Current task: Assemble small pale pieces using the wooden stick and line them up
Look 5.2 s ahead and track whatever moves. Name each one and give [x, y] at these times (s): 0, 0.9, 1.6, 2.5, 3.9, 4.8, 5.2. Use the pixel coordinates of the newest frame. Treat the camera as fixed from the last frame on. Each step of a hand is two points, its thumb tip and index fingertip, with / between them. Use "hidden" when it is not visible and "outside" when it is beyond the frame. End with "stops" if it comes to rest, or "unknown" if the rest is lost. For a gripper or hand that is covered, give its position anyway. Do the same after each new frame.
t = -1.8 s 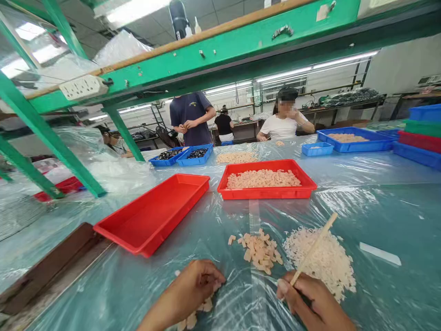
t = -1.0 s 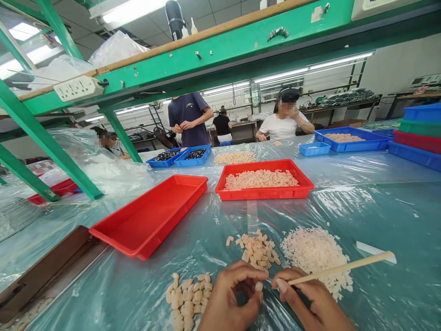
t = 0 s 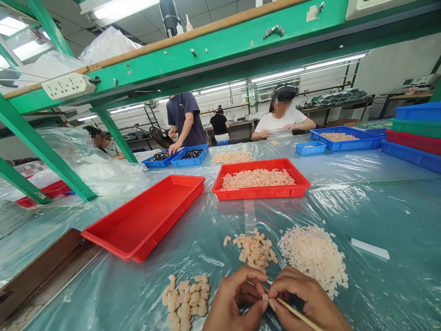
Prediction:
wooden stick: [298, 313] [363, 285] [359, 263] [295, 273] [343, 250] [330, 249] [299, 306]
small pale piece: [265, 297] [272, 306] [274, 311] [275, 314] [260, 287] hidden hidden
left hand: [274, 303]/[268, 283] [263, 316]/[280, 312] [271, 324]/[284, 320] [267, 317]/[276, 322] [267, 285]/[263, 282] [214, 292]/[224, 295] [267, 285]/[269, 282]
right hand: [275, 296]/[271, 311] [323, 236]/[318, 240] [308, 250]/[300, 249] [272, 293]/[279, 317] [293, 265]/[293, 289] [290, 266]/[288, 288] [272, 286]/[266, 295]

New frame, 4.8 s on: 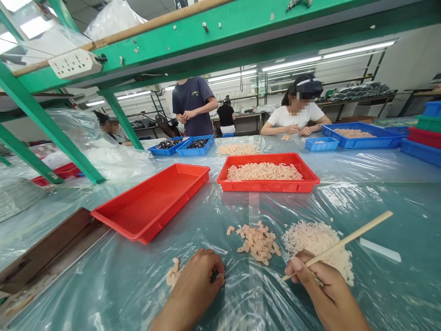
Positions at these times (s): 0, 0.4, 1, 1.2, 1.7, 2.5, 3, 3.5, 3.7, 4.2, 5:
wooden stick: [338, 246] [300, 297] [319, 299] [354, 288] [386, 275] [303, 251] [306, 255] [299, 304] [339, 248] [331, 237] [346, 233]
small pale piece: hidden [261, 276] [260, 271] [259, 274] [274, 306] [274, 305] [273, 305] [271, 303] [270, 302] [251, 256] hidden
left hand: [214, 277]/[224, 280] [270, 275]/[271, 272] [266, 269]/[265, 267] [259, 276]/[262, 263] [276, 308]/[285, 306] [272, 310]/[276, 313] [269, 311]/[272, 316] [263, 309]/[267, 318] [267, 306]/[273, 309] [255, 252]/[253, 248] [224, 279]/[234, 288]
right hand: [293, 258]/[289, 279] [274, 276]/[267, 284] [284, 277]/[281, 288] [309, 250]/[307, 253] [315, 244]/[304, 236] [274, 280]/[286, 312] [275, 282]/[280, 311] [265, 299]/[274, 326] [284, 272]/[285, 295] [290, 262]/[292, 284] [299, 255]/[298, 274]

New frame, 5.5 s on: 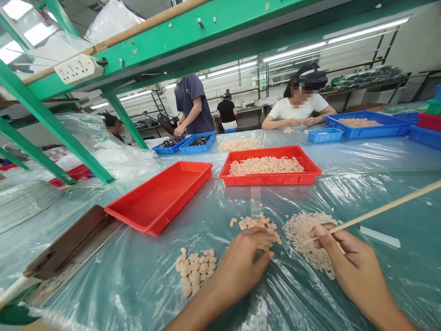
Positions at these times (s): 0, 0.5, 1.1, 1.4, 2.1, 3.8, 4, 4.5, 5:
wooden stick: [376, 211] [347, 222] [310, 293] [320, 294] [338, 288] [307, 239] [303, 241] [296, 255] [331, 235]
small pale piece: hidden hidden [266, 267] [268, 267] [256, 253] [271, 285] [272, 284] [268, 278] [264, 271]
left hand: [271, 251]/[284, 238] [204, 254]/[212, 265] [277, 269]/[274, 260] [279, 267]/[278, 261] [266, 251]/[265, 252] [267, 294]/[277, 288] [267, 290]/[276, 285] [266, 289]/[273, 293] [266, 273]/[265, 270]
right hand: [316, 230]/[314, 242] [298, 245]/[300, 265] [272, 264]/[268, 275] [274, 266]/[270, 274] [284, 262]/[281, 269] [277, 255]/[281, 281] [274, 257]/[279, 283] [268, 268]/[275, 292] [284, 250]/[285, 273]

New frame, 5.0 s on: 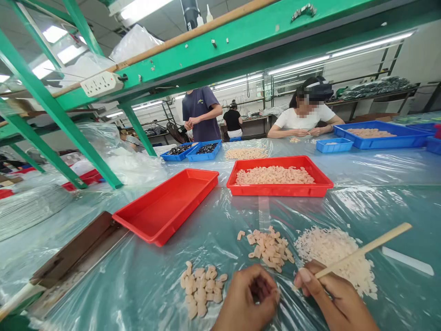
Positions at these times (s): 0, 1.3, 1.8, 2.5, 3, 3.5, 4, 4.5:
wooden stick: [353, 257] [336, 257] [320, 306] [366, 303] [337, 251] [310, 269] [315, 264] [305, 290]
small pale piece: hidden hidden [279, 287] [274, 287] [287, 310] [290, 313] [290, 310] hidden
left hand: [279, 295]/[278, 291] [221, 276]/[229, 279] [287, 286]/[286, 281] [280, 285]/[284, 286] [286, 321]/[293, 308] [282, 316]/[292, 314] [281, 317]/[290, 314] [282, 313]/[287, 320]
right hand: [300, 270]/[301, 297] [297, 271]/[298, 299] [288, 285]/[282, 293] [321, 263]/[317, 269] [302, 269]/[308, 294] [287, 284]/[296, 314] [287, 281]/[299, 313] [283, 294]/[289, 318]

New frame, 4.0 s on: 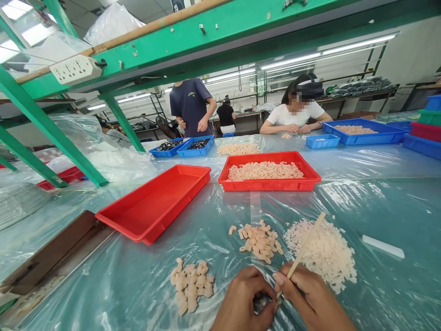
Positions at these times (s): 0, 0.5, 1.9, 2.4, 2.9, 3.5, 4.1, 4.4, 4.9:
wooden stick: [301, 255] [292, 280] [315, 245] [342, 299] [297, 299] [300, 304] [327, 307] [328, 303] [328, 303]
small pale piece: hidden hidden hidden [252, 282] [263, 286] [266, 286] [269, 290] [266, 283] hidden
left hand: [269, 307]/[278, 303] [271, 303]/[275, 309] [203, 279]/[210, 291] [253, 279]/[259, 285] [272, 290]/[266, 277] [272, 287]/[271, 280] [275, 290]/[278, 285] [271, 280]/[270, 281] [253, 275]/[265, 278]
right hand: [275, 272]/[286, 301] [271, 285]/[277, 308] [283, 261]/[285, 287] [275, 270]/[270, 281] [272, 285]/[263, 290] [276, 284]/[272, 296] [282, 288]/[277, 295] [293, 281]/[287, 290] [305, 274]/[300, 287]

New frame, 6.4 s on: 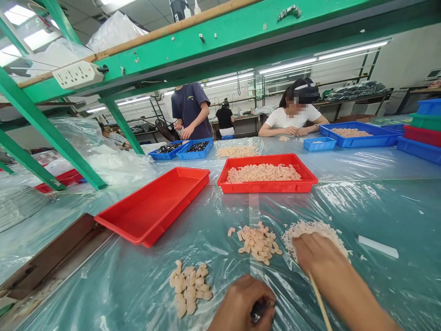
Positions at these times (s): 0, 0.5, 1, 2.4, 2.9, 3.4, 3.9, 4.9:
wooden stick: [320, 303] [366, 281] [290, 261] [339, 246] [330, 247] [316, 249] [309, 301] [355, 284]
small pale piece: hidden [274, 304] [276, 308] [259, 277] hidden hidden hidden hidden
left hand: [265, 310]/[278, 305] [279, 319]/[278, 299] [270, 314]/[279, 312] [266, 272]/[262, 273] [244, 248]/[242, 230] [202, 284]/[210, 297] [274, 285]/[270, 279] [264, 285]/[273, 288]
right hand: [311, 255]/[295, 251] [299, 252]/[295, 260] [271, 280]/[275, 306] [285, 262]/[291, 291] [285, 264]/[292, 291] [280, 267]/[294, 297] [274, 280]/[268, 289] [310, 251]/[307, 256]

